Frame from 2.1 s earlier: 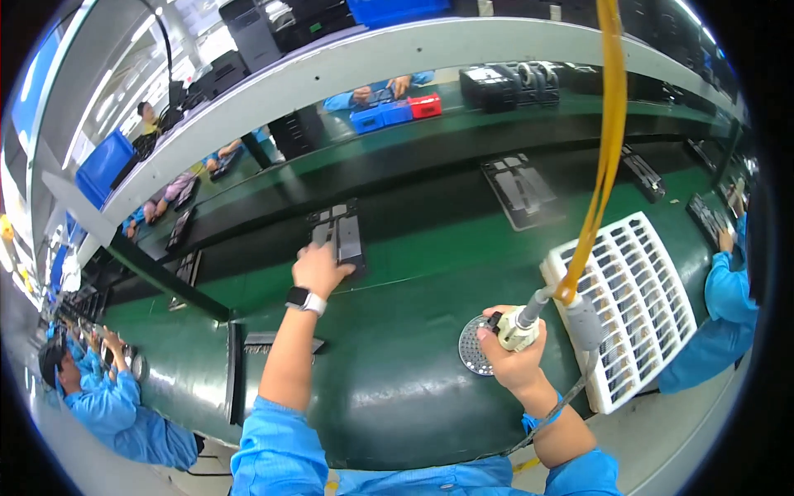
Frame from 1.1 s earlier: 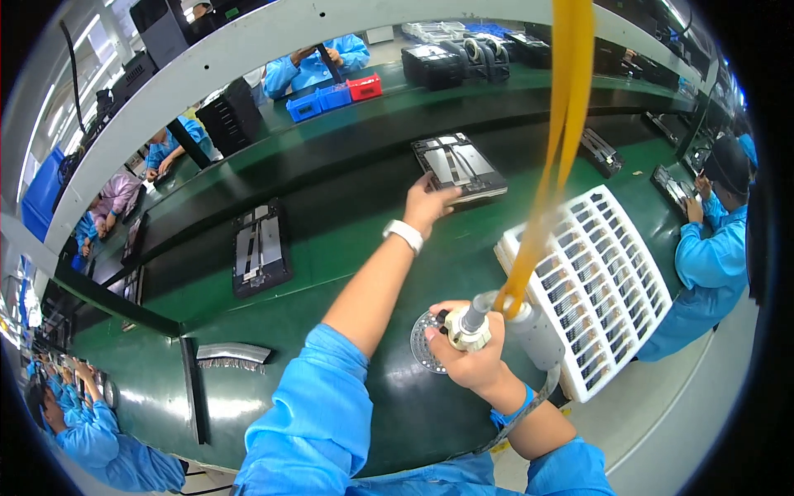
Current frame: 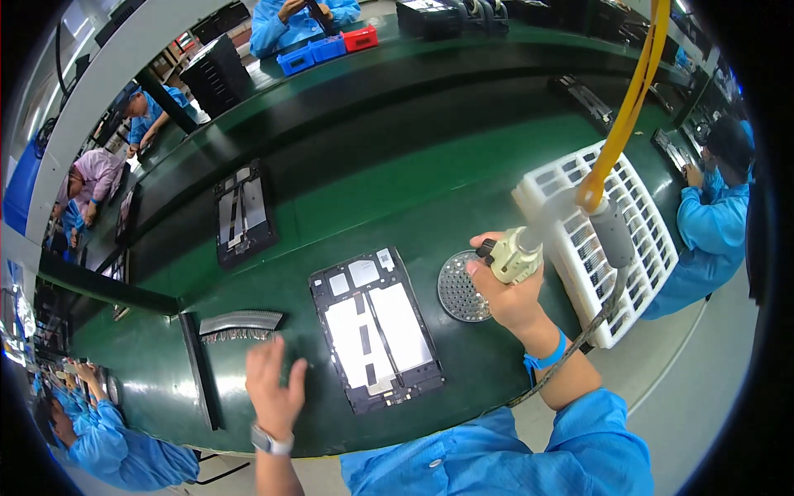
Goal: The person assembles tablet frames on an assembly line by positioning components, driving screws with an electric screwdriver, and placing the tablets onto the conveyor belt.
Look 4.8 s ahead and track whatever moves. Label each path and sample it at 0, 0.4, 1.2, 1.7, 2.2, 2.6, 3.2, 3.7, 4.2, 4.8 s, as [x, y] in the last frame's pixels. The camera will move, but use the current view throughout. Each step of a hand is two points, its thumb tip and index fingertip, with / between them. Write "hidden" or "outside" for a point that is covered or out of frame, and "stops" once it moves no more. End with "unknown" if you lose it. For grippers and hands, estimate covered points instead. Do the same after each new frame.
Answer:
pale green electric screwdriver: [514, 255] [511, 259] [527, 250] [527, 244] [538, 228] [539, 236] [508, 237] [500, 220] [495, 219] [455, 233]
black and silver tablet frame: [375, 330] [375, 330] [376, 333] [390, 344] [403, 365] [411, 365] [388, 368] [391, 368] [391, 368] [400, 380]
small black component: hidden [277, 321] [371, 254] hidden hidden hidden [370, 289] [371, 293] [373, 292] [388, 293]
left hand: [301, 364]/[283, 341] [286, 320]/[281, 311] [386, 257]/[374, 243] [397, 263]/[386, 259] [405, 277]/[398, 279] [407, 278]/[409, 277] [389, 285]/[386, 278] [388, 288]/[386, 282] [390, 288]/[388, 281] [402, 295]/[403, 293]
right hand: [469, 265]/[476, 247] [470, 266]/[476, 248] [475, 262]/[488, 238] [474, 259]/[488, 232] [493, 241]/[494, 216] [489, 249]/[491, 219] [451, 245]/[455, 242] [452, 229]/[450, 233] [447, 229]/[446, 232] [398, 249]/[394, 240]

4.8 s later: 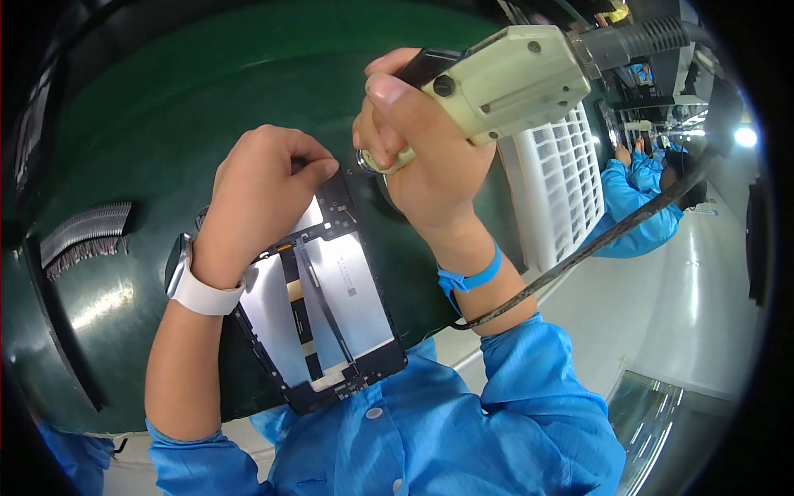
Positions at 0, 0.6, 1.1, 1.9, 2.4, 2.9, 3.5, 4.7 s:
pale green electric screwdriver: [506, 84] [499, 81] [551, 82] [557, 89] [518, 131] [505, 128] [577, 140] [517, 158]
left hand: [326, 169]/[325, 167] [333, 166]/[335, 163] [325, 168]/[327, 167] [325, 164]/[319, 161] [336, 163]/[338, 163] [329, 163]/[332, 164] [324, 249]/[329, 211] [382, 386]/[388, 352]
right hand: [386, 79]/[371, 67] [370, 89]/[361, 94] [472, 61]/[471, 58] [463, 66]/[453, 58] [369, 147]/[374, 121] [344, 154]/[351, 131] [488, 116]/[481, 95] [437, 150]/[452, 124]

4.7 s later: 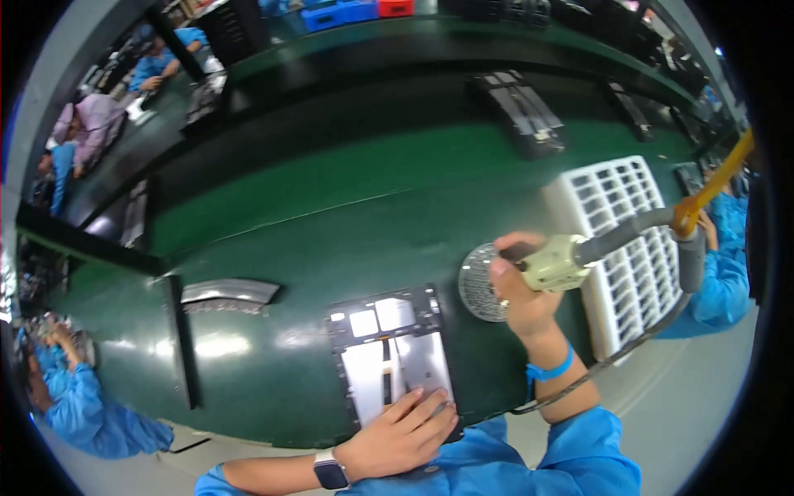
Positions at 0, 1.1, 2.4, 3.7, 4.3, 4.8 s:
pale green electric screwdriver: [555, 263] [521, 260] [567, 217] [555, 239] [568, 240] [560, 244]
black and silver tablet frame: [392, 362] [205, 210] stops
black and silver tablet frame: [521, 112] [521, 112] [401, 271] [421, 265] [421, 265] [407, 272]
small black component: hidden hidden hidden hidden [372, 190] [392, 179]
left hand: [438, 448]/[450, 421] [513, 171]/[501, 130] [366, 342]/[354, 311] [269, 295]/[273, 275] [373, 196]/[366, 184] [409, 180]/[402, 170]
right hand: [491, 264]/[501, 244] [481, 262]/[494, 239] [513, 225]/[514, 212] [499, 240]/[521, 217] [510, 239]/[525, 219] [504, 242]/[519, 224]

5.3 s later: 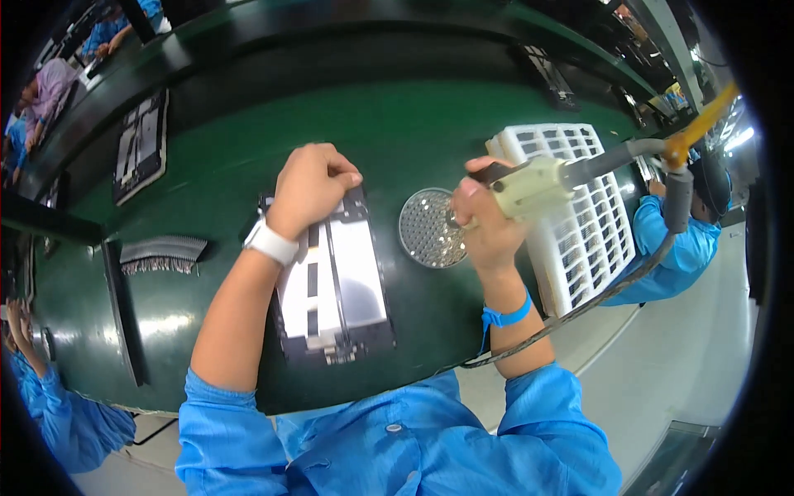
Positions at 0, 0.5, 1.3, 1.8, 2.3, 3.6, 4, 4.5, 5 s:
pale green electric screwdriver: [530, 188] [464, 157] [453, 156] [512, 138] [505, 137] [452, 184] [444, 198] [531, 168] [528, 159]
black and silver tablet frame: [329, 275] [339, 321] [339, 321] [338, 314] [339, 312] [329, 320] [328, 319] [336, 317] [350, 316]
small black component: [337, 175] hidden hidden [334, 224] [335, 223] hidden hidden hidden hidden
left hand: [354, 178]/[352, 174] [364, 225]/[365, 225] [363, 225]/[364, 222] [354, 226]/[355, 221] [356, 226]/[356, 222] [360, 225]/[363, 223] [359, 224]/[361, 222] [357, 272]/[358, 246] [368, 346]/[371, 308]
right hand: [459, 184]/[472, 166] [386, 174]/[380, 156] [382, 174]/[379, 158] [456, 137]/[460, 131] [451, 138]/[452, 133] [366, 212]/[369, 189] [354, 222]/[354, 204] [440, 173]/[444, 153] [462, 160]/[462, 146]

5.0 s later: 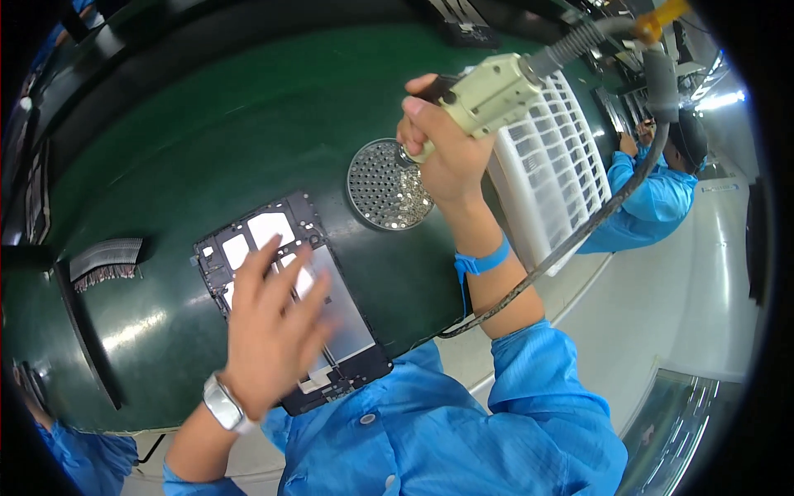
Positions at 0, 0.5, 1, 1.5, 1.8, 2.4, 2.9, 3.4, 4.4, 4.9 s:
pale green electric screwdriver: [490, 95] [469, 80] [453, 83] [446, 121] [431, 119] [428, 103] [432, 108] [404, 93] [500, 112] [492, 117]
black and silver tablet frame: [298, 301] [226, 180] [160, 76] [147, 80] stops
black and silver tablet frame: [462, 17] [462, 17] [462, 17] [462, 17] [446, 8] [344, 17] [272, 205] [265, 221] [255, 214] [255, 214]
small black component: hidden hidden hidden hidden hidden hidden hidden hidden [140, 238] [231, 115]
left hand: [328, 328]/[322, 287] [265, 264]/[252, 221] [162, 121]/[158, 95] [359, 55]/[353, 30] [411, 46]/[402, 18] [231, 68]/[232, 50] [236, 307]/[201, 274] [259, 313]/[219, 275] [146, 248]/[139, 230] [244, 124]/[234, 115]
right hand: [409, 101]/[407, 86] [401, 91]/[402, 82] [391, 94]/[397, 86] [415, 120]/[426, 98] [407, 117]/[421, 90] [417, 112]/[426, 95] [407, 115]/[414, 103] [394, 114]/[404, 104] [428, 111]/[450, 89] [422, 116]/[446, 92]

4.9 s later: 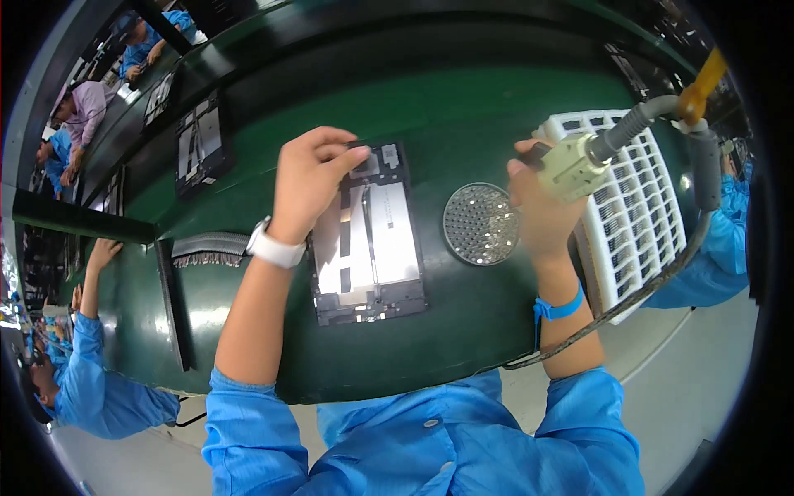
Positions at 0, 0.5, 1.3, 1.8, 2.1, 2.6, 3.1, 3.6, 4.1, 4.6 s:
pale green electric screwdriver: [572, 167] [570, 170] [507, 167] [541, 142] [498, 167] [483, 178] [546, 124] [529, 124] [486, 197] [476, 225]
black and silver tablet frame: [365, 233] [367, 234] [366, 285] [383, 330] [389, 337] stops
small black component: [351, 146] [372, 143] [372, 195] [372, 232] [384, 233] [382, 234] [381, 234] [377, 235] hidden hidden
left hand: [362, 155]/[353, 146] [391, 147]/[378, 137] [375, 184]/[372, 181] [398, 235]/[396, 228] [403, 238]/[404, 233] stops
right hand: [513, 164]/[534, 143] [512, 164]/[529, 146] [491, 175]/[495, 161] [459, 163]/[449, 139] [416, 194]/[409, 174] [405, 205]/[402, 187] [483, 135]/[480, 121] [469, 136]/[468, 127] [411, 227]/[406, 198] [394, 251]/[388, 227]

